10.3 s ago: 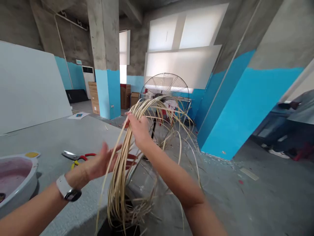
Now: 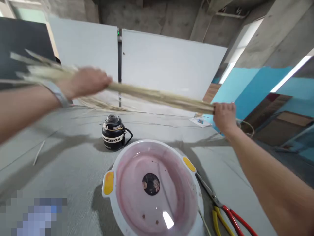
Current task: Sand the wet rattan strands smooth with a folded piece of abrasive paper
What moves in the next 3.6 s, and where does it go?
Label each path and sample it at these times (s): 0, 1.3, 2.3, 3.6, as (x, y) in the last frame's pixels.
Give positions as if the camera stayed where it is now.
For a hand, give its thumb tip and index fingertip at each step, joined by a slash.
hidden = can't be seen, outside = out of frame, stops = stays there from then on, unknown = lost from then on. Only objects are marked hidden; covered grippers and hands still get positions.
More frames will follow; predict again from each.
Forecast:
bundle of long rattan strands: (155, 96) (90, 131) stops
left hand: (111, 98)/(113, 91) (75, 167)/(88, 143) unknown
right hand: (219, 108)/(216, 104) (218, 156)/(212, 155) unknown

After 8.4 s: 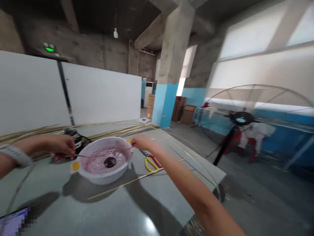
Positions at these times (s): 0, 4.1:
single thin rattan strand: (105, 155) (91, 105)
left hand: (75, 152)/(68, 156) (46, 115)/(46, 120)

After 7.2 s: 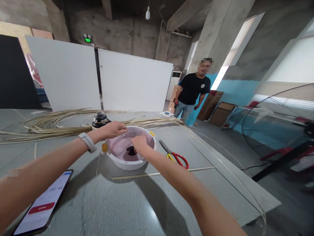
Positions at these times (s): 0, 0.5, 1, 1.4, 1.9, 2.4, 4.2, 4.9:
single thin rattan strand: (132, 136) (133, 132) (138, 136) (140, 141) (139, 133) (147, 133) (143, 135) (145, 132)
left hand: (128, 131)/(126, 133) (128, 131)/(119, 139) (127, 140)/(126, 138) (133, 184)/(147, 179) (127, 147)/(130, 147) (123, 141)/(121, 138) (124, 138)/(120, 138) (116, 137)/(112, 140)
right hand: (126, 142)/(126, 139) (136, 130)/(136, 130) (148, 130)/(149, 133) (154, 120)/(156, 116) (151, 126)/(153, 122) (154, 128)/(154, 125) (161, 126)/(161, 127) (181, 113)/(179, 117)

